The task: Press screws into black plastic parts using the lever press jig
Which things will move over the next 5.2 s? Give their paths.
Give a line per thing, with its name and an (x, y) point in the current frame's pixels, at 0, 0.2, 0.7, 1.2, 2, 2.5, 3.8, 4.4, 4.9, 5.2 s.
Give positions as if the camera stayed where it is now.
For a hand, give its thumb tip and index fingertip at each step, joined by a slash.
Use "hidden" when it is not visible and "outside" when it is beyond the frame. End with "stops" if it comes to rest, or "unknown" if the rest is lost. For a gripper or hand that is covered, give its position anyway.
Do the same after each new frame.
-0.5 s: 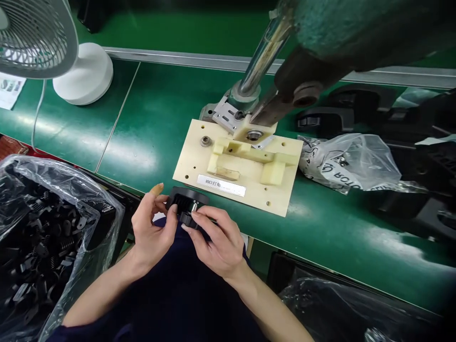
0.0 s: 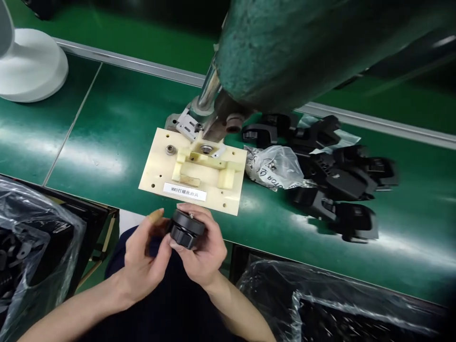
black ribbed plastic housing: (187, 226) (241, 191) (198, 167) (202, 172) stops
black knob with metal stud: (182, 237) (230, 199) (189, 169) (188, 173) stops
tiny metal fastener: hidden hidden hidden hidden hidden (210, 234) (189, 223) (186, 225) (193, 219) (190, 211)
left hand: (168, 234)/(161, 207) (174, 240)/(173, 213) (162, 230)/(166, 211) (139, 190)/(141, 177) (133, 198)/(126, 184) (203, 226)/(202, 208) (188, 220)/(183, 204) (184, 210)/(177, 197) (189, 219)/(195, 208) (188, 209)/(191, 202)
right hand: (176, 235)/(191, 211) (209, 198)/(234, 179) (181, 179)/(186, 152) (273, 171)/(272, 174) (311, 175)/(306, 179) (214, 228)/(206, 231) (192, 223)/(190, 228) (191, 225)/(184, 224) (194, 219)/(192, 224) (190, 207)/(187, 216)

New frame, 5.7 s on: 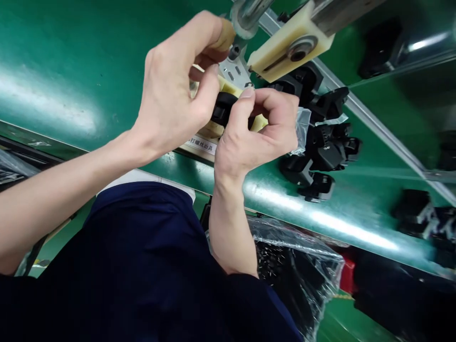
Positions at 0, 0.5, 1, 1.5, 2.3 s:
tiny metal fastener: (249, 85) (256, 79) (257, 74) (260, 73) (254, 70)
left hand: (215, 55)/(235, 55) (237, 75)/(293, 12) (260, 62)/outside unknown
right hand: (266, 75)/(240, 98) (269, 71)/(248, 87) (274, 68)/(253, 89) (275, 69)/(256, 94) (268, 66)/(251, 92)

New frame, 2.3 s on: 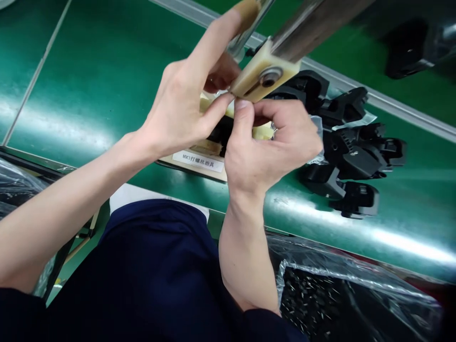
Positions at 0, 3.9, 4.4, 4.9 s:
left hand: (235, 95)/(272, 20) (148, 112)/(157, 88) (153, 132)/(160, 113) (141, 136)/(137, 107)

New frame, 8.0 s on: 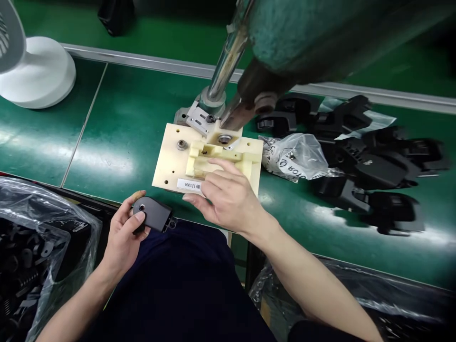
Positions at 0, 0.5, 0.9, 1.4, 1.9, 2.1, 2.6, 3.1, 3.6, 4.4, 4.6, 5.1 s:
black ribbed plastic housing: (152, 214) (149, 213) (148, 211) (148, 210) (148, 209) (148, 210) (148, 211) (148, 212) (145, 214) (147, 213) (146, 217) (170, 257)
black knob with metal stud: (139, 229) (136, 228) (135, 226) (136, 225) (136, 224) (135, 224) (136, 226) (137, 227) (134, 230) (135, 229) (133, 233) (160, 290)
tiny metal fastener: hidden hidden hidden hidden hidden hidden (197, 165) (197, 165) (208, 179) (225, 202) hidden hidden
left hand: (146, 208)/(141, 190) (141, 208)/(139, 193) (140, 206)/(138, 191) (141, 205)/(139, 192) (141, 203)/(138, 191) (141, 204)/(138, 192) (141, 205)/(139, 193) (142, 206)/(140, 195) (138, 207)/(137, 196) (139, 208)/(137, 194) (139, 215)/(135, 197) (170, 270)/(166, 249)
right hand: (182, 192)/(203, 195) (176, 192)/(202, 192) (171, 192)/(201, 191) (165, 192)/(194, 191) (163, 188)/(193, 193) (168, 182)/(197, 198) (178, 188)/(205, 202) (222, 171)/(217, 171) (221, 168)/(205, 173) (229, 201)/(226, 203) (233, 210)/(231, 216) (218, 229)/(209, 223)

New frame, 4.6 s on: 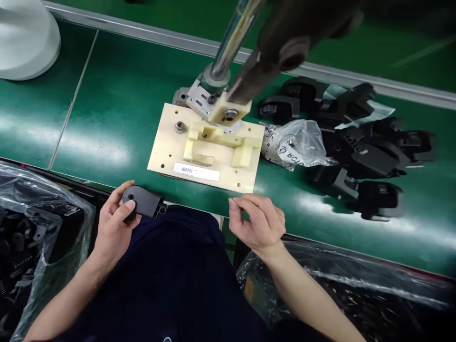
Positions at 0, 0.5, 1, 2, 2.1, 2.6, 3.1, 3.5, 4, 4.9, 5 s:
black ribbed plastic housing: (143, 201) (170, 243) (263, 341) (89, 295) (104, 289) (193, 272) (225, 223) (195, 201) (193, 205) (183, 224) (186, 221)
black knob with metal stud: (130, 218) (154, 268) outside outside (77, 337) (178, 296) (175, 210) (153, 191) (159, 194) (167, 211) (171, 207)
left hand: (136, 199)/(132, 182) (167, 251)/(163, 231) outside outside/(32, 339) (94, 330)/(59, 327) (198, 279)/(179, 242) (176, 213)/(179, 184) (147, 187)/(157, 171) (170, 200)/(144, 174) (174, 212)/(169, 216) (173, 216)/(173, 229)
right hand: (231, 196)/(230, 201) (214, 215)/(205, 210) (244, 226)/(237, 227) (213, 188)/(200, 200) (197, 198)/(196, 210) (191, 281)/(203, 275) (239, 232)/(218, 204) (206, 206)/(188, 195) (203, 203)/(186, 196) (195, 206)/(172, 221) (197, 204)/(177, 220)

